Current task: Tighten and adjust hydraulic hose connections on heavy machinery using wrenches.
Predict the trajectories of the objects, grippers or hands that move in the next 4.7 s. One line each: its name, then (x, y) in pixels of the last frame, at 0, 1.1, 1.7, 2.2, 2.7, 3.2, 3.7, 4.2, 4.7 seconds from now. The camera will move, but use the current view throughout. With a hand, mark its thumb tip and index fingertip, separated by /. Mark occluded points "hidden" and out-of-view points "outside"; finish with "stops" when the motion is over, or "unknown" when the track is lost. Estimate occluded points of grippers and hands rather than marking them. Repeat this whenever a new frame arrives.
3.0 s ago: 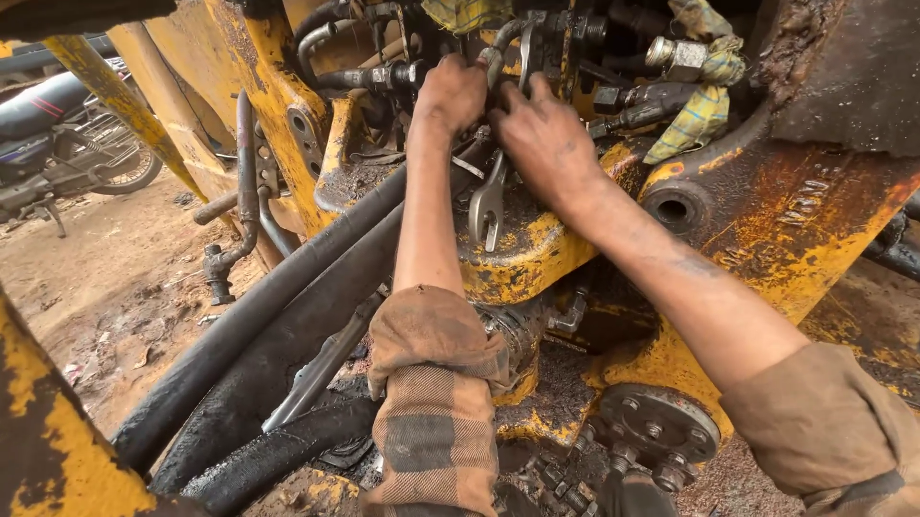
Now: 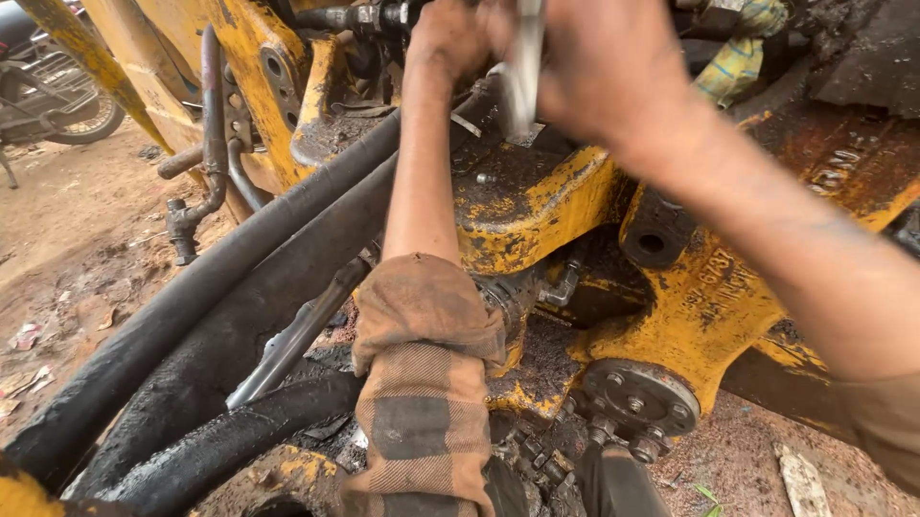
silver open-end wrench: (526, 65) (473, 13) (479, 45) (483, 73) (500, 88) (469, 95) (465, 107) (458, 57) hidden
black hydraulic hose with metal elbow fitting: (218, 266) (223, 268) (223, 268) (211, 268) (214, 256) (249, 242) (242, 235) (235, 240) (251, 243)
left hand: (489, 2)/(478, 11) (463, 26)/(468, 23) (456, 15)/(445, 16) (474, 29)/(455, 14) (461, 41)/(456, 20) (465, 43)/(465, 16) (461, 39)/(466, 35) (446, 33)/(446, 44) (472, 2)/(480, 46)
right hand: (518, 44)/(530, 18) (508, 5)/outside unknown

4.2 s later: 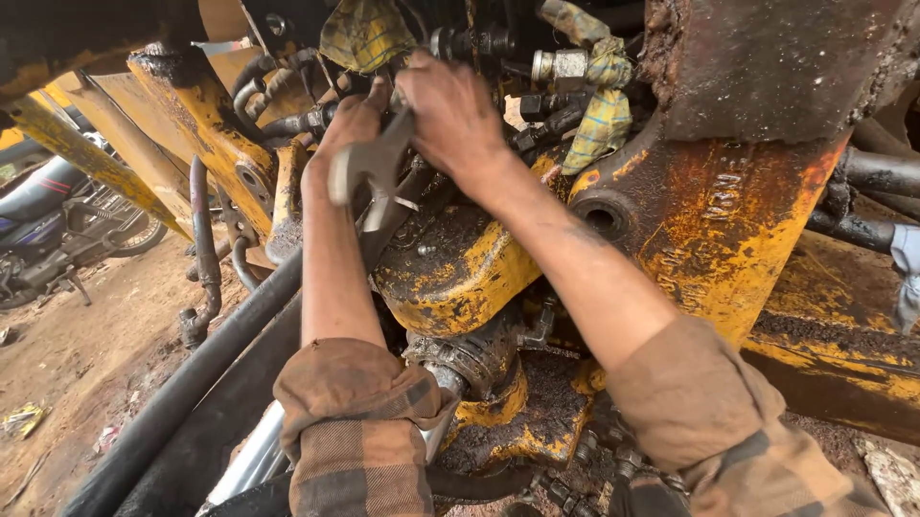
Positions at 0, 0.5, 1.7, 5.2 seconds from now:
silver open-end wrench: (395, 136) hidden hidden (427, 175)
black hydraulic hose with metal elbow fitting: (223, 345) (226, 350) (198, 376) hidden
left hand: (388, 112)/(393, 120) (398, 86)/(416, 121) (387, 80)/(398, 103) unknown
right hand: (420, 107)/(410, 100) (398, 28)/(413, 26) (465, 15)/(482, 4) (433, 193)/(419, 184)

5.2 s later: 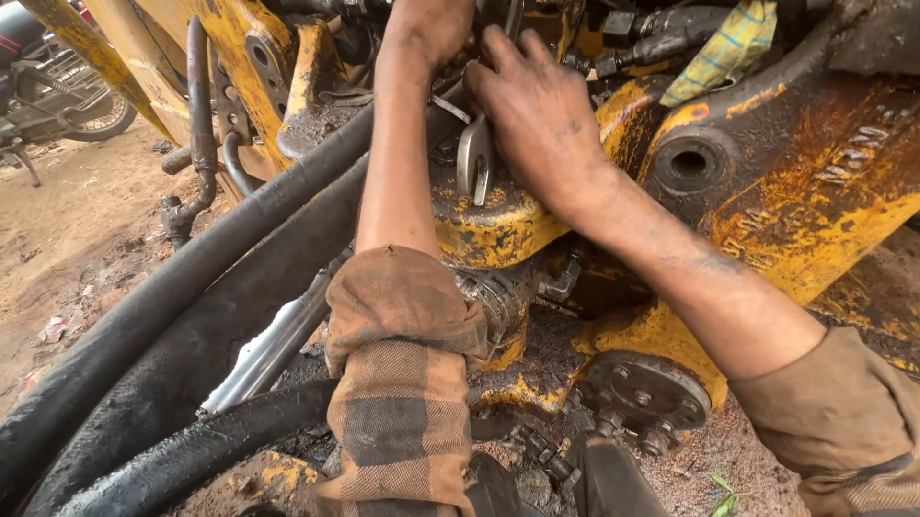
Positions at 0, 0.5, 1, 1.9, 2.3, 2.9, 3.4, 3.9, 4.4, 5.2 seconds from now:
silver open-end wrench: (497, 79) (509, 88) (493, 94) (491, 76) (508, 51) (510, 9) (514, 31) (518, 52) (528, 58) outside
right hand: (499, 103)/(486, 87) (516, 55)/(508, 38) (495, 98)/(486, 57) (521, 70)/(504, 29) (596, 42)/(593, 21) (592, 60)/(584, 45) (491, 73)/outside (527, 66)/outside (478, 35)/outside (473, 56)/outside

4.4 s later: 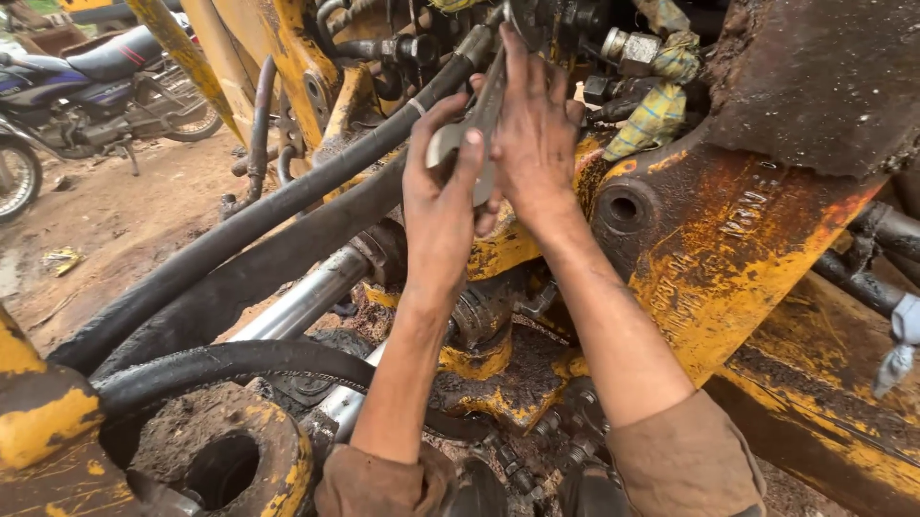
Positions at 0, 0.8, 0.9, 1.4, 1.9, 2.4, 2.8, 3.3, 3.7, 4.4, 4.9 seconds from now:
silver open-end wrench: (486, 112) (461, 33) (472, 19) (522, 95) (566, 162) (605, 222) (612, 219) (600, 231) (589, 231) (579, 227) (572, 225)
left hand: (485, 145)/(458, 109) (440, 30)/outside (438, 7)/outside outside (512, 52)/(483, 5) (514, 63)/(520, 32) (520, 28)/outside (521, 4)/outside (523, 30)/outside (527, 37)/outside (526, 38)/(536, 10)
right hand: (471, 88)/(512, 25) (465, 104)/(517, 32) (469, 105)/(518, 34) (474, 101)/(519, 46) (480, 103)/(510, 54) (558, 88)/(518, 113) (581, 87)/(549, 134) (561, 93)/(539, 143) (555, 99)/(534, 147) (544, 102)/(529, 149) (539, 107)/(525, 157)

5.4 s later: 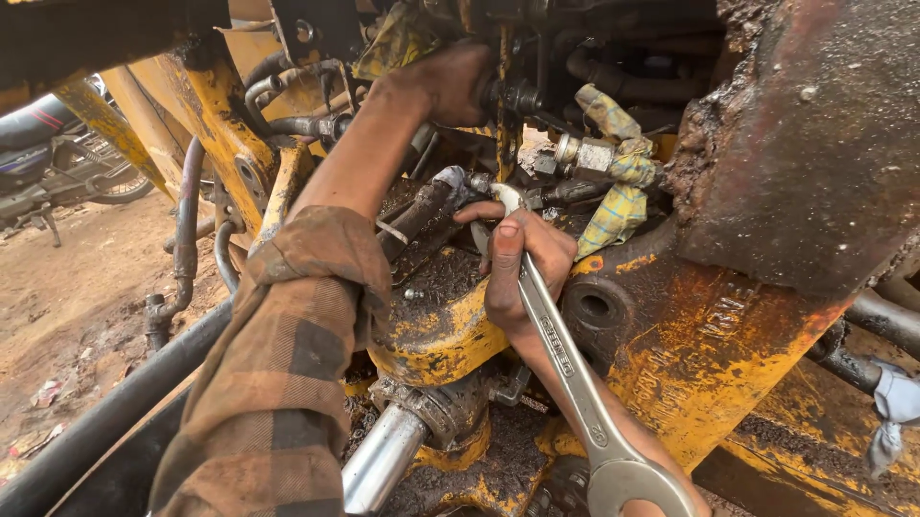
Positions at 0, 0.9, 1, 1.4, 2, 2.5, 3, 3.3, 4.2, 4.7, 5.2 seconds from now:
silver open-end wrench: (558, 349) (561, 363) (569, 359) (566, 362) (560, 354) (553, 364) (545, 360) (537, 361) (543, 365) (517, 318) (420, 296)
black hydraulic hose with metal elbow fitting: (172, 362) (172, 362) (172, 362) (172, 362) (172, 362) (172, 362) (157, 383) (126, 320) (122, 341) (158, 421) (173, 402)
left hand: (470, 109)/(479, 91) (471, 93)/(479, 57) (468, 98)/(476, 61) (480, 116)/(485, 77) (476, 117)/(478, 91) (475, 124)/(466, 85) (408, 183)/(386, 162) (383, 147)/(371, 119) (381, 132)/(382, 132) (399, 178)/(381, 138) (371, 162)/(369, 193)
right hand: (511, 224)/(493, 264) (511, 222)/(477, 225) (515, 226)/(482, 233) (515, 221)/(496, 251) (510, 225)/(499, 257) (501, 226)/(478, 250) (495, 229)/(468, 231) (488, 229)/(463, 234) (490, 230)/(470, 231) (476, 208)/(481, 231) (392, 231)/(398, 196)

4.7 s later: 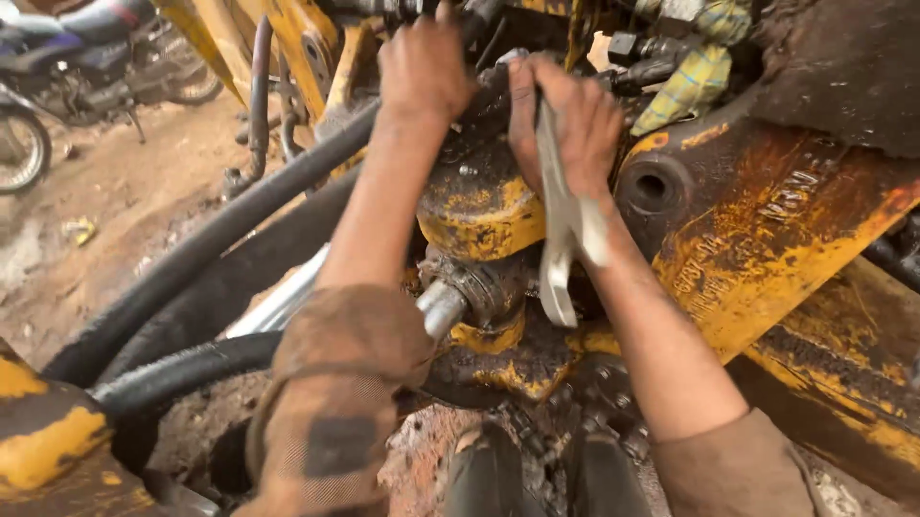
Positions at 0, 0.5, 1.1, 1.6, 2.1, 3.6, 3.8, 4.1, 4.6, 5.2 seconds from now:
silver open-end wrench: (556, 187) (465, 159) (429, 105) (352, 102) (379, 117) (358, 179) (397, 255) (463, 186) (475, 159) (471, 170)
black hydraulic hose with metal elbow fitting: (241, 213) (242, 204) (210, 219) (155, 256) (146, 237) (137, 211) (167, 200) (159, 212) (190, 200) (95, 55)
left hand: (451, 48)/outside (425, 24)/(421, 63) (374, 30)/(370, 16) unknown
right hand: (526, 64)/(530, 96) (441, 90)/(449, 50) (386, 36)/(391, 4) (351, 70)/outside (372, 61)/(371, 21) (387, 69)/(381, 13) (392, 43)/(379, 36) (384, 54)/(387, 44) (414, 96)/(404, 68) outside

